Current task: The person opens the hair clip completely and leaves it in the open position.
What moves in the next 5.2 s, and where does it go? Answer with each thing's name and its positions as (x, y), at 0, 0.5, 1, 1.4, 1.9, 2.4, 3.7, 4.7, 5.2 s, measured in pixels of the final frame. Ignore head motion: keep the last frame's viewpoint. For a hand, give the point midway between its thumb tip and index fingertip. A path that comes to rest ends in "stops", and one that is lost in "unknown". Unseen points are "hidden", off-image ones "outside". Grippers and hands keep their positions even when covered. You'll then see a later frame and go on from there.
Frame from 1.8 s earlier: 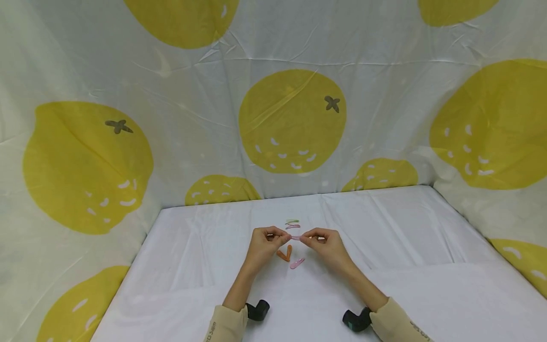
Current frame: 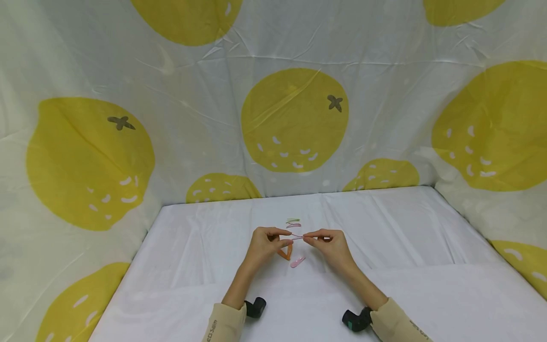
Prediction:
pink snap hair clip: (297, 262) (297, 262) (297, 262) (297, 262) (297, 262) (297, 262) (297, 262) (297, 255) (297, 238)
left hand: (286, 240) (283, 242) (284, 238) (283, 234) (281, 231) (281, 231) (282, 253) (285, 257) (284, 241)
right hand: (298, 239) (297, 240) (296, 238) (295, 231) (294, 229) (294, 229) (298, 251) (300, 256) (299, 240)

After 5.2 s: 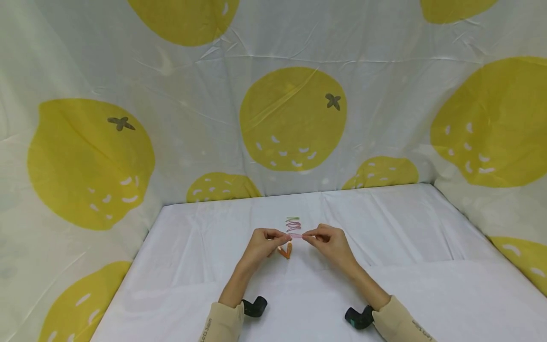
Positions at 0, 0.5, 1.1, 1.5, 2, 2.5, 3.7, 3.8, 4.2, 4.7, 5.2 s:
left hand: (284, 240) (285, 235) (283, 235) (287, 236) (290, 252) (290, 249) (289, 240) stops
right hand: (298, 239) (292, 247) (294, 241) (293, 247) (290, 248) (300, 242) stops

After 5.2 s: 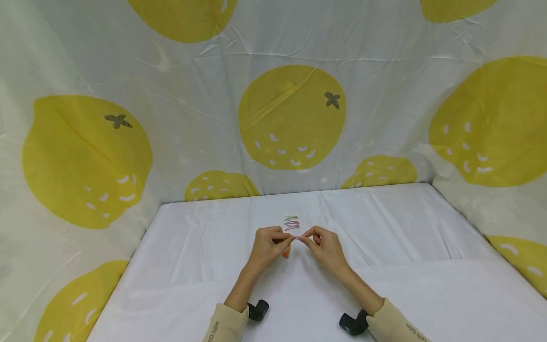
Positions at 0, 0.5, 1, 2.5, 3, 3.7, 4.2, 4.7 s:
left hand: (289, 240) (290, 239) (288, 239) (280, 239) (279, 235) (281, 233) (274, 240) (278, 254)
right hand: (295, 240) (296, 239) (295, 240) (292, 233) (291, 229) (292, 229) (297, 234) (288, 244)

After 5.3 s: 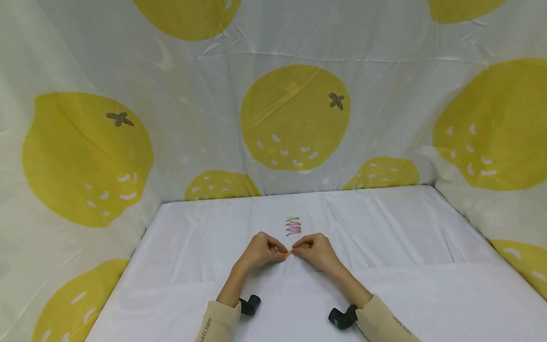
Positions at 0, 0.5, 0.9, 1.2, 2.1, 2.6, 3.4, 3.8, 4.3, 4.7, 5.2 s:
orange snap hair clip: (288, 254) (286, 254) (288, 254) (288, 254) (292, 248) (290, 239) (291, 234) stops
left hand: (280, 257) (271, 259) (275, 257) (277, 254) (282, 248) (280, 239) (281, 235) stops
right hand: (287, 251) (288, 255) (288, 256) (289, 256) (293, 250) (288, 242) (291, 235) stops

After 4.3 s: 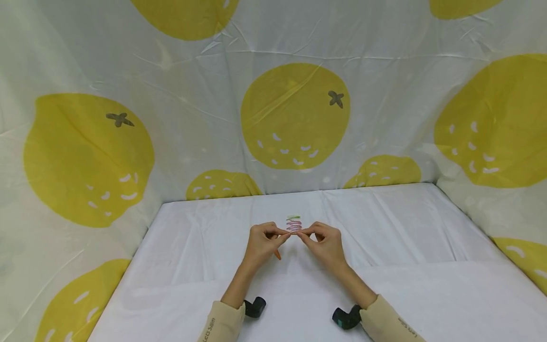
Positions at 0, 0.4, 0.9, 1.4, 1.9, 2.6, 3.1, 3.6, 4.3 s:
left hand: (285, 237) (284, 237) (284, 235) (284, 240) (284, 241) (284, 239) (284, 238) (275, 240) (268, 251)

